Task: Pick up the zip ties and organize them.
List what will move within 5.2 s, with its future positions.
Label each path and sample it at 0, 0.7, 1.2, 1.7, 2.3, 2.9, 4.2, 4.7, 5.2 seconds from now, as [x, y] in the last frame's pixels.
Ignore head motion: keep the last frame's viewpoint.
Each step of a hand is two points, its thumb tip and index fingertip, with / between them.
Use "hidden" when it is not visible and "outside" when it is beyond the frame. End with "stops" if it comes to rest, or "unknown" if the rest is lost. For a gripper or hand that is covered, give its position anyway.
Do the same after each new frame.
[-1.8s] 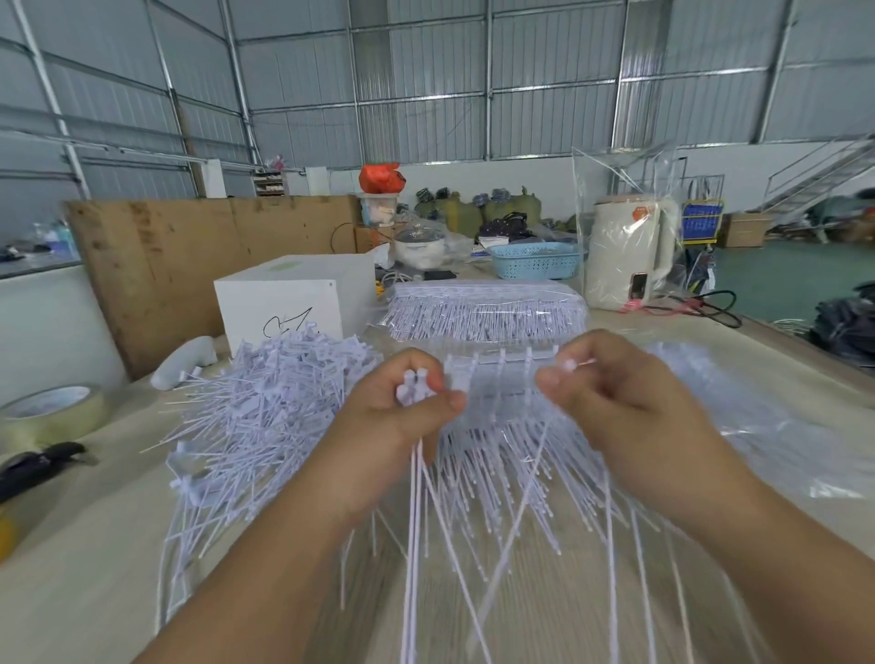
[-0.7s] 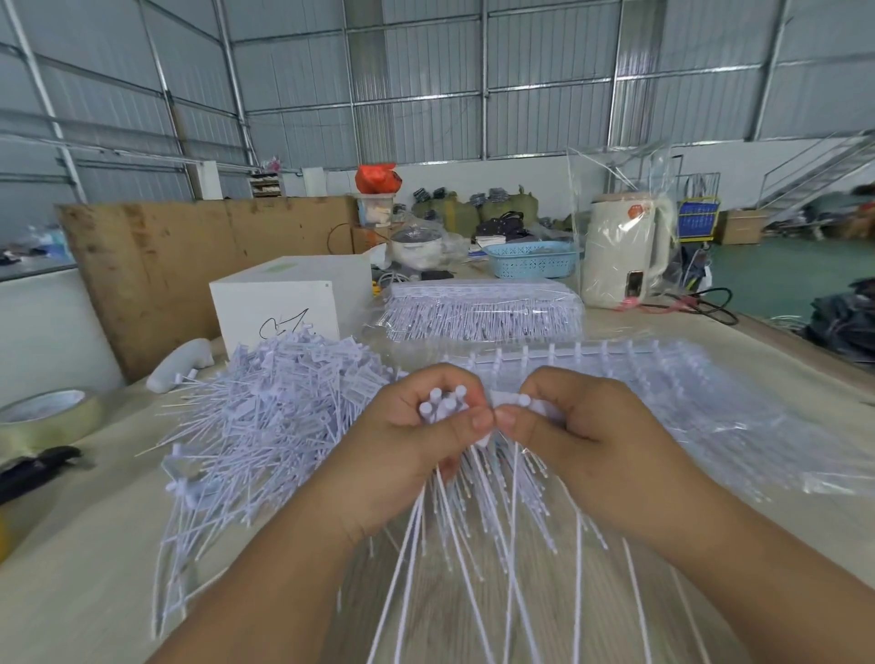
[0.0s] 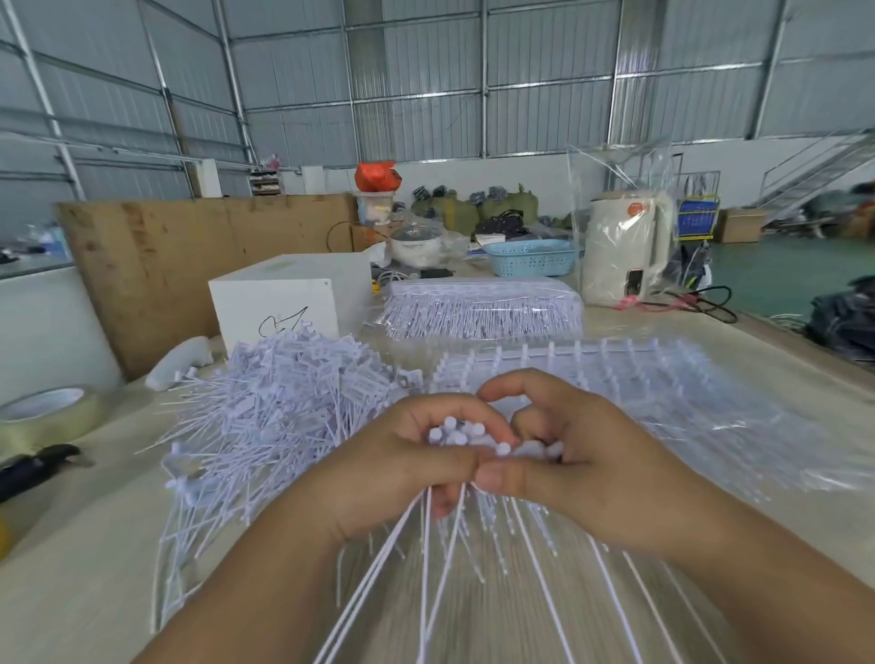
bunch of white zip ties: [462, 449] [459, 445] [451, 417] [443, 413] [455, 413] [459, 451] [457, 431] [473, 452] [470, 452]
left hand: [501, 470]/[520, 452] [495, 448]/[500, 457] [501, 391]/[491, 398] [484, 380]/[484, 386] [485, 379]/[488, 386] [497, 463]/[523, 453] [499, 424]/[497, 409] [508, 460]/[532, 440] [523, 476]/[523, 455]
right hand: [479, 479]/[471, 399] [496, 460]/[517, 469] [482, 402]/[512, 428] [473, 392]/[508, 423] [511, 382]/[535, 423] [483, 471]/[465, 374] [556, 356]/[571, 380] unknown

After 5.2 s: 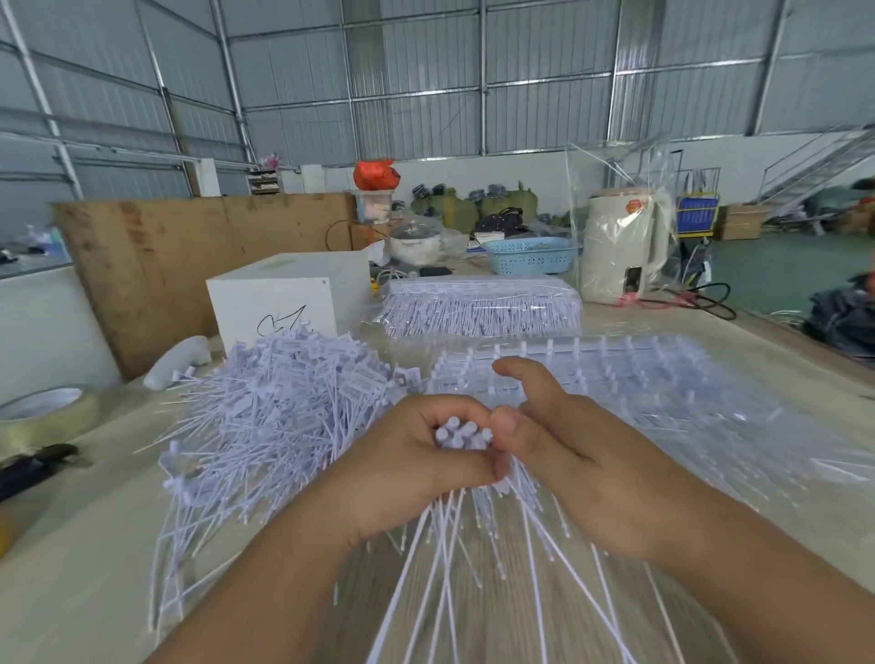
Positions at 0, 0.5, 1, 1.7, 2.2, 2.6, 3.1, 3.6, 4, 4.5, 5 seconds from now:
bunch of white zip ties: [465, 449] [468, 443] [484, 482] [461, 449] [420, 423] [461, 456] [471, 493] [460, 484] [454, 464] [446, 447] [449, 441]
left hand: [518, 473]/[518, 452] [517, 454]/[521, 440] [527, 512]/[542, 510] [501, 460]/[499, 453] [452, 415]/[448, 412] [486, 472]/[508, 456] [495, 525]/[545, 499] [479, 512]/[519, 489] [476, 490]/[504, 467] [465, 459]/[480, 434] [468, 441]/[478, 431]
right hand: [523, 357]/[506, 330] [501, 425]/[487, 340] [492, 445]/[476, 338] [498, 446]/[505, 457] [504, 402]/[504, 374] [470, 479]/[469, 345] [499, 524]/[462, 356] [482, 487]/[455, 389] [470, 464]/[485, 451] [515, 423]/[498, 391] [506, 424]/[495, 396]

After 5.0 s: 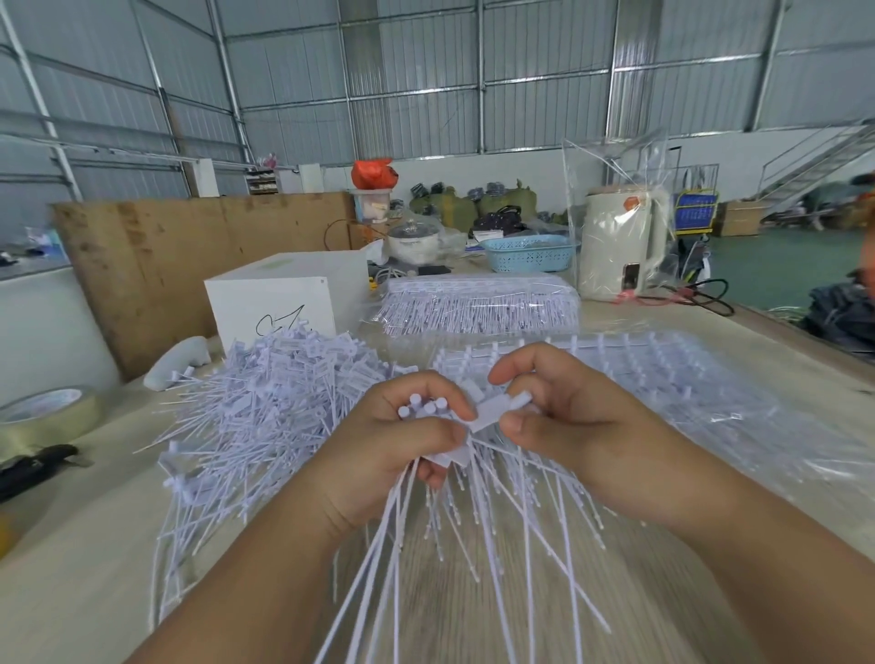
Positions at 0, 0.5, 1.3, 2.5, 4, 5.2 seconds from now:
bunch of white zip ties: [446, 438] [450, 423] [446, 424] [468, 436] [399, 409] [453, 435]
left hand: [465, 438]/[474, 428] [473, 408]/[474, 403] [468, 405]/[477, 409] [485, 428]/[497, 418] [397, 374]/[391, 384] [477, 441]/[499, 406]
right hand: [502, 421]/[491, 393] [486, 391]/[509, 384] [486, 387]/[503, 416] [500, 405]/[491, 420] [512, 373]/[510, 356] [498, 417]/[487, 364]

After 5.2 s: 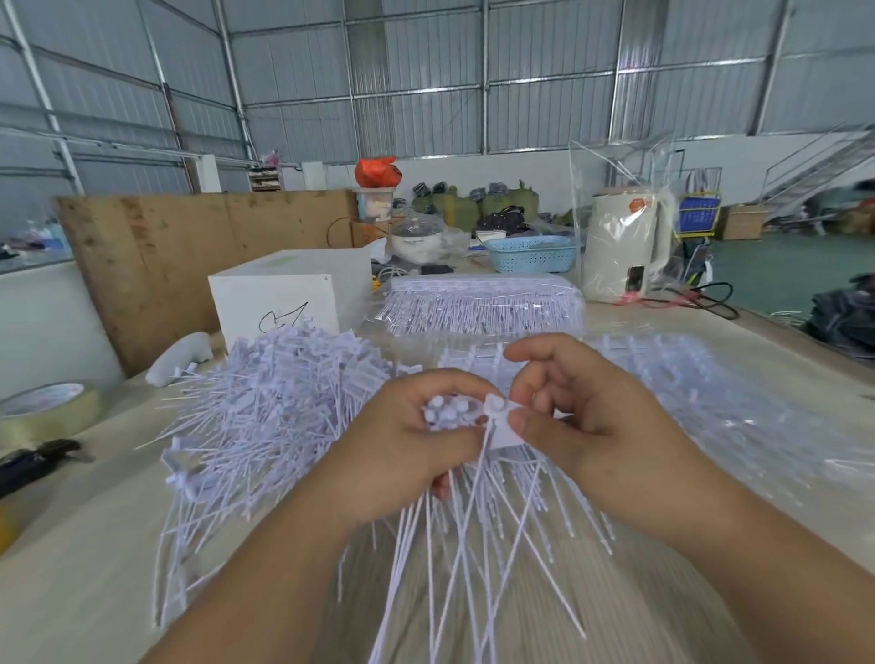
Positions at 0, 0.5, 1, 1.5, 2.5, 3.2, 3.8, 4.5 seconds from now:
bunch of white zip ties: [462, 435] [455, 440] [454, 438] [456, 422] [471, 430] [456, 396] [461, 381] [433, 355]
left hand: [487, 441]/[509, 407] [473, 444]/[491, 425] [475, 442]/[493, 418] [471, 394]/[472, 390] [525, 439]/[509, 411] [475, 377]/[465, 354] [504, 393]/[432, 325] [482, 375]/[496, 425]
right hand: [508, 418]/[498, 364] [503, 418]/[527, 440] [512, 419]/[551, 446] [525, 364]/[567, 415] [505, 397]/[538, 425] [437, 480]/[441, 422] [457, 435]/[417, 410] [456, 438]/[443, 463]

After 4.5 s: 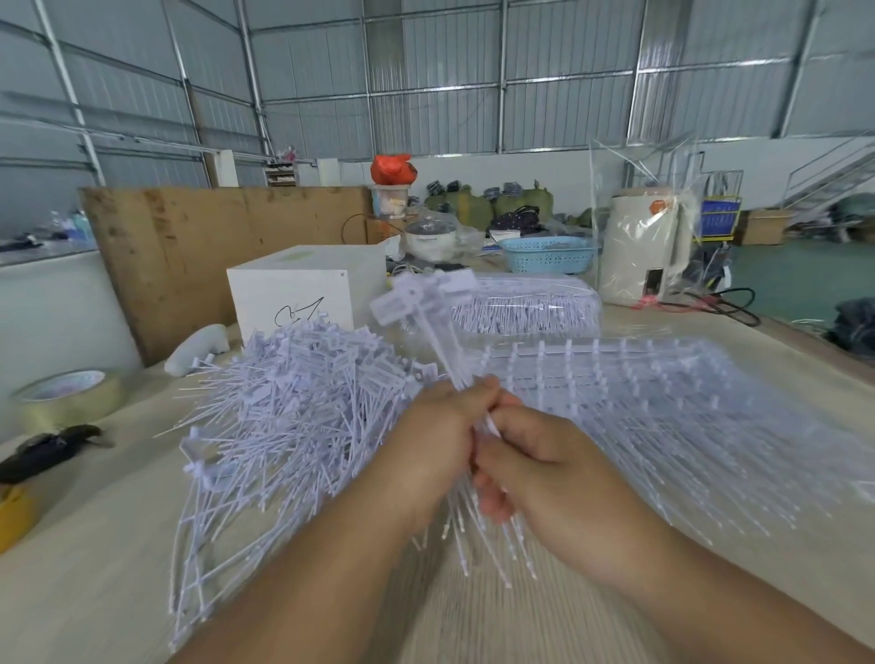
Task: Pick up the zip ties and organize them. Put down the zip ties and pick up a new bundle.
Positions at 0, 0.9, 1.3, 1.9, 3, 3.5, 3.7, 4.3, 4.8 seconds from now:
bunch of white zip ties: [451, 353] [392, 363] [403, 357] [409, 371] hidden hidden hidden hidden hidden
strip of joined white zip ties: hidden hidden hidden hidden [514, 463] [522, 445] [525, 429] [526, 440] [529, 433]
clear plastic bag of zip tie strips: [629, 408] [629, 408] [629, 408] [629, 408] [639, 401] [683, 417] [693, 420] [675, 415] [662, 404]
left hand: [502, 375]/[513, 426] [432, 414]/[432, 383] [441, 405]/[451, 393] [451, 442]/[437, 427] [479, 415]/[492, 433] [487, 417]/[525, 410] unknown
right hand: [474, 438]/[460, 462] [508, 465]/[526, 483] [522, 479]/[524, 496] [542, 493]/[550, 512] [519, 451]/[511, 441] [530, 441]/[538, 453] [529, 419]/[535, 426] [524, 441]/[521, 448] [527, 454]/[509, 394]

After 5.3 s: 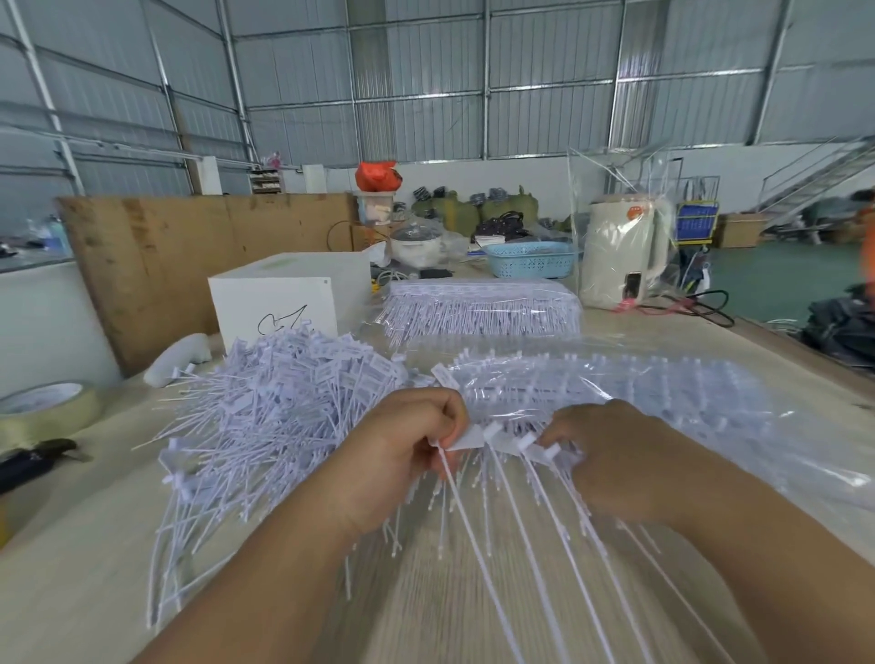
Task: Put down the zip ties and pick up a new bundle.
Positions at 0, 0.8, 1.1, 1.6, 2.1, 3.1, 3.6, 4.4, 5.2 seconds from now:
strip of joined white zip ties: [509, 449] [498, 438] [499, 445] [500, 449] [490, 444] [484, 421] [495, 453] [546, 531] [512, 419]
clear plastic bag of zip tie strips: [636, 404] [660, 412] [650, 416] [649, 414] [659, 422] [670, 427] [657, 426] [651, 418] [715, 405]
left hand: [459, 444]/[446, 452] [495, 450]/[463, 416] [492, 446]/[489, 445] [481, 430]/[476, 447] [464, 428]/[467, 445] [420, 373]/[433, 397] [508, 465]/[509, 448] [516, 556]/[521, 528] [476, 425]/[490, 411]
right hand: [581, 466]/[532, 448] [511, 402]/[527, 414] [527, 413]/[530, 441] [512, 453]/[528, 460] [488, 460]/[527, 459] [521, 450]/[526, 445] [525, 491]/[526, 469] [577, 488]/[526, 473] [562, 348]/[568, 398]

